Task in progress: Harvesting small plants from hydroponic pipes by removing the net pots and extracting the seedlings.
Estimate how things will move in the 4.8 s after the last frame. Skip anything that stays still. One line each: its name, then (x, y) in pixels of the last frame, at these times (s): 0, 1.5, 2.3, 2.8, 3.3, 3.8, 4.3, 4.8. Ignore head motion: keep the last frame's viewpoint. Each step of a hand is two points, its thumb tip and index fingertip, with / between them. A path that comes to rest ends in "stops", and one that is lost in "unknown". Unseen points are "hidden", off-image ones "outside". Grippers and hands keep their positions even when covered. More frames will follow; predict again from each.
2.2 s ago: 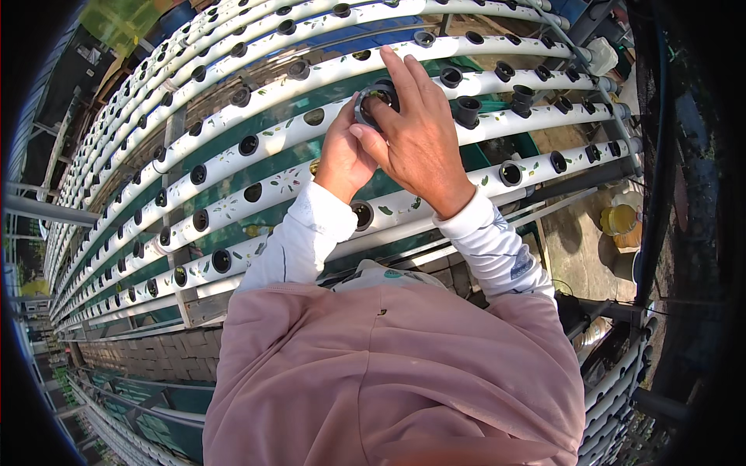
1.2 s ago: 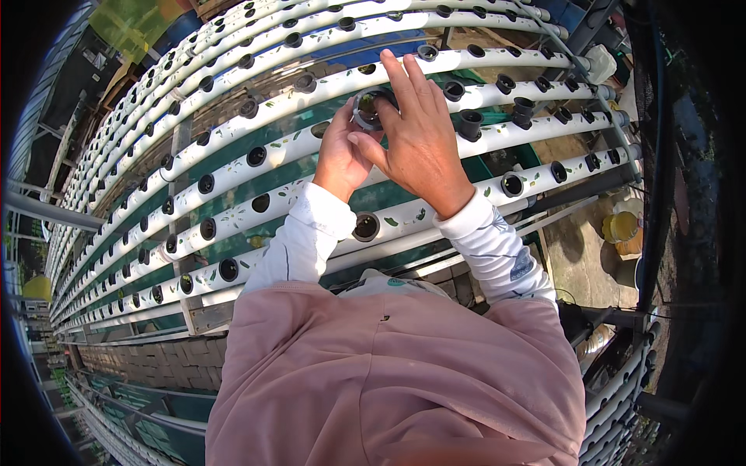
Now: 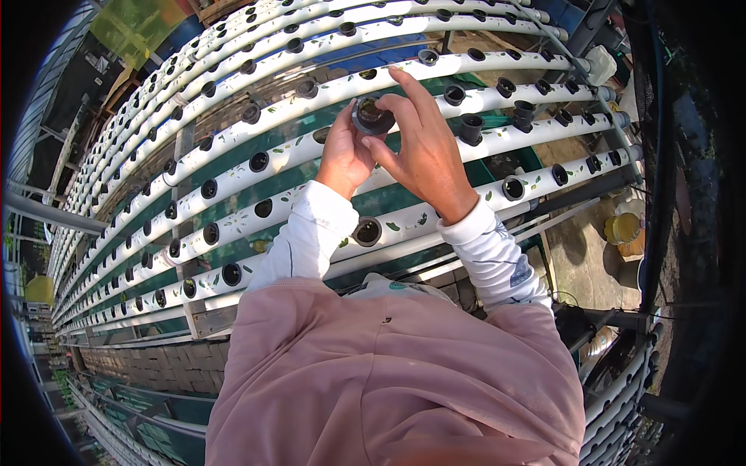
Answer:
black plastic net pot: (372, 114) (363, 62) (368, 72) stops
black plastic net pot: (307, 89) (307, 89) (307, 89) (307, 89) (307, 89) (307, 89) (300, 81) (264, 80)
left hand: (351, 99)/(369, 99) (323, 207)/(315, 190) (320, 223)/(315, 204) (327, 228)/(321, 209) (311, 321)/(312, 302) (268, 324)/(278, 319) (219, 328)/(235, 329) (238, 331)/(246, 337)
right hand: (372, 145)/(380, 98) (370, 65)/(363, 48) (375, 88)/(368, 64) (374, 83)/(369, 63) (361, 75)/(362, 42) (338, 90)/(335, 69) (307, 93)/(304, 67) (283, 95)/(272, 58)

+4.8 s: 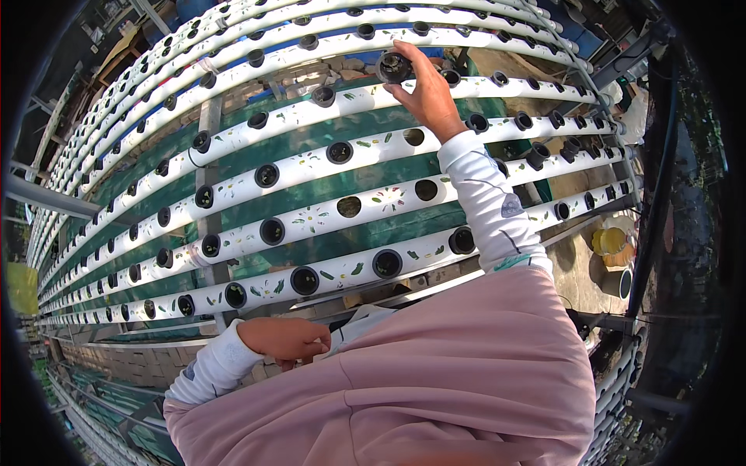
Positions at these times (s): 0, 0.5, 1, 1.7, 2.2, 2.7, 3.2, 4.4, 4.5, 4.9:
black plastic net pot: (394, 66) (465, 99) (507, 155) (547, 181) (533, 216) (530, 199) (535, 202) (558, 209) (556, 210) (546, 216)
left hand: (317, 347)/(322, 352) (312, 360)/(326, 355) outside (445, 305)/(446, 298) (497, 179)/(511, 179) (491, 169)/(490, 159) (509, 179)/(507, 164) (530, 192)/(531, 181) (528, 197)/(529, 187) (517, 206)/(520, 198)
right hand: (389, 86)/(396, 44) (442, 120)/(488, 70) (478, 167)/(540, 132) (516, 189)/(565, 159) (538, 247)/(560, 234) (536, 233)/(542, 215) (529, 227)/(525, 212) (551, 220)/(548, 202) (553, 219)/(545, 203) (544, 225)/(537, 212)

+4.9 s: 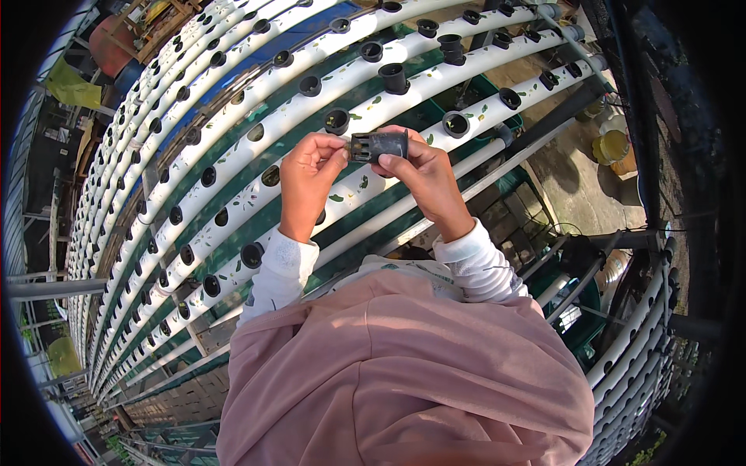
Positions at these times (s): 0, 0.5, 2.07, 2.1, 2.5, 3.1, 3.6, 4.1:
black plastic net pot: (380, 146) (405, 132) (387, 67) stops
black plastic net pot: (192, 136) (192, 136) (192, 136) (192, 136) (192, 136) (192, 132) (151, 167) (178, 221)
left hand: (344, 152)/(343, 141) (370, 137)/(370, 130) (249, 242)/(236, 213) (242, 244)/(229, 215) (206, 179)/(192, 160) (207, 135)/(191, 120) (182, 161)/(152, 143) (216, 215)/(185, 189)
right hand: (385, 157)/(374, 146) (410, 140)/(401, 125) (422, 100)/(427, 62) (428, 109)/(435, 75) (402, 235)/(403, 227) (411, 293)/(413, 286) (296, 253)/(292, 239) (203, 240)/(198, 207)

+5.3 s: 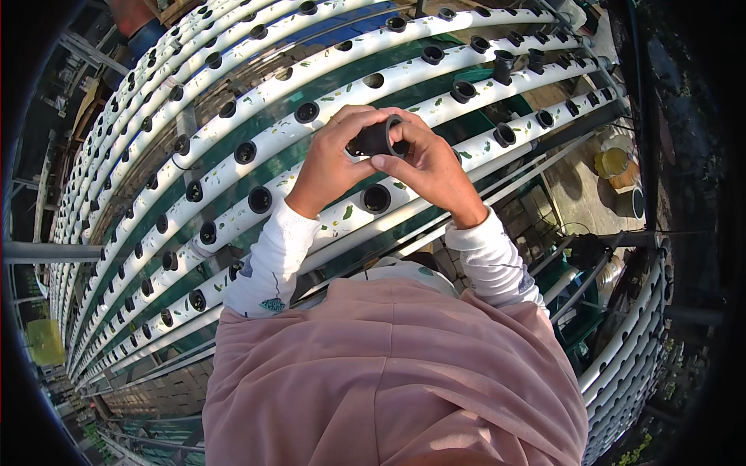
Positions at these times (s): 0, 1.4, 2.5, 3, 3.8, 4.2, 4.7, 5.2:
black plastic net pot: (375, 137) (416, 134) (429, 143) (428, 142) (425, 142) (428, 140) (423, 144) (419, 144)
small green seedling with root plug: hidden (379, 133) (392, 146) (377, 145) (368, 149) (365, 145) (357, 151) (363, 153)
left hand: (386, 161)/(384, 116) (374, 141)/(377, 117) (381, 149)/(384, 141) (372, 147)/(383, 133) (379, 148)/(377, 139) (368, 143)/(365, 134) (377, 147)/(373, 138) (386, 152)/(384, 141)
right hand: (377, 164)/(378, 148) (444, 134)/(427, 115) (460, 136)/(435, 123) (457, 136)/(439, 122) (449, 137)/(437, 124) (453, 137)/(442, 123) (445, 136)/(432, 129) (444, 136)/(429, 130)

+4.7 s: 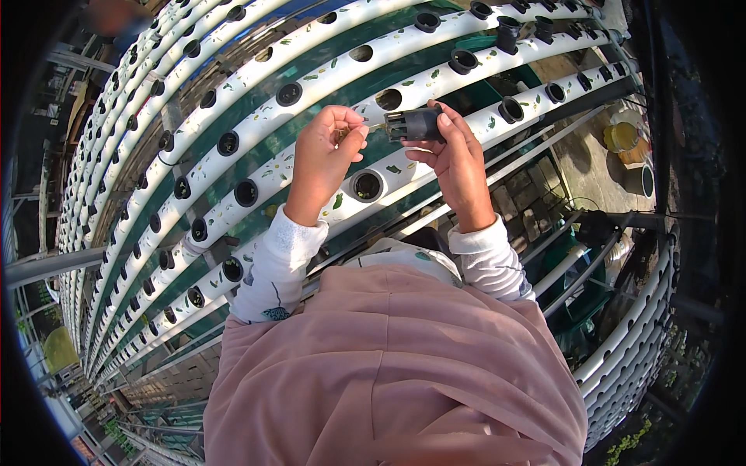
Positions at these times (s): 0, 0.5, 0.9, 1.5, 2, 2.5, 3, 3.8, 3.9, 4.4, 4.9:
black plastic net pot: (416, 125) (411, 126) (410, 126) (414, 126) (411, 127) (410, 127) (419, 125) (386, 81) (384, 82) (392, 85) (387, 97)
small green seedling with root plug: (343, 135) (350, 136) (352, 136) (346, 130) (352, 133) (351, 132) (338, 132) (333, 124) (332, 122) (322, 128) (350, 112)
left hand: (365, 129)/(360, 119) (376, 134)/(372, 121) (372, 130)/(371, 124) (361, 128)/(359, 109) (375, 131)/(373, 124) (375, 123)/(370, 120) (358, 122)/(354, 120) (328, 131)/(328, 101) (327, 130)/(326, 100) (319, 134)/(318, 102) (346, 121)/(334, 87)
right hand: (442, 114)/(428, 105) (441, 114)/(424, 106) (437, 114)/(419, 107) (444, 116)/(427, 108) (437, 119)/(423, 109) (435, 119)/(423, 111) (446, 118)/(432, 108) (383, 97)/(381, 64) (379, 95)/(378, 63) (388, 96)/(387, 64) (387, 107)/(381, 71)

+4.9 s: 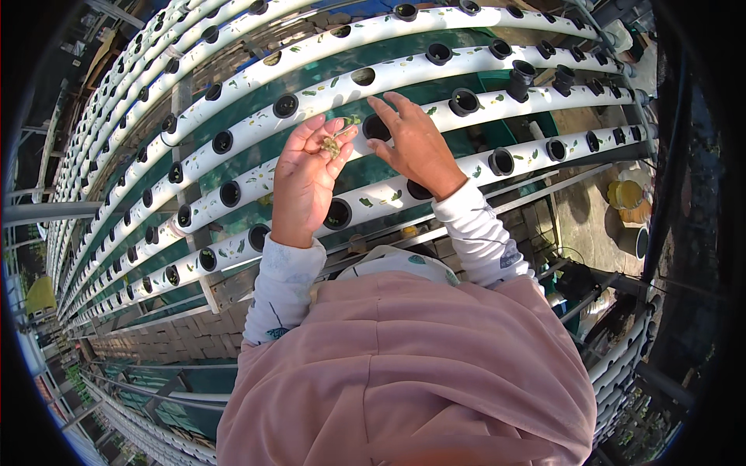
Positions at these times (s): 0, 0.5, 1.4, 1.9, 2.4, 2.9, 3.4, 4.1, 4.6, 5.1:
small green seedling with root plug: (331, 143) (434, 128) (486, 145) (469, 160) (474, 162) (472, 159) (470, 161) (462, 172) (453, 174) (451, 170)
left hand: (325, 151)/(321, 115) (430, 135)/(437, 105) (474, 166)/(477, 145) (467, 169)/(461, 160) (466, 165)/(464, 157) (467, 164)/(463, 155) (462, 169)/(457, 157) (451, 174)/(448, 170) (438, 172)/(434, 167) (446, 180)/(439, 170)
right hand: (374, 139)/(374, 103) (442, 142)/(432, 132) (495, 151)/(486, 143) (480, 169)/(478, 152) (482, 166)/(477, 152) (478, 168)/(476, 151) (476, 168)/(477, 156) (476, 168)/(470, 164) (469, 179)/(468, 171) (458, 183)/(460, 162)

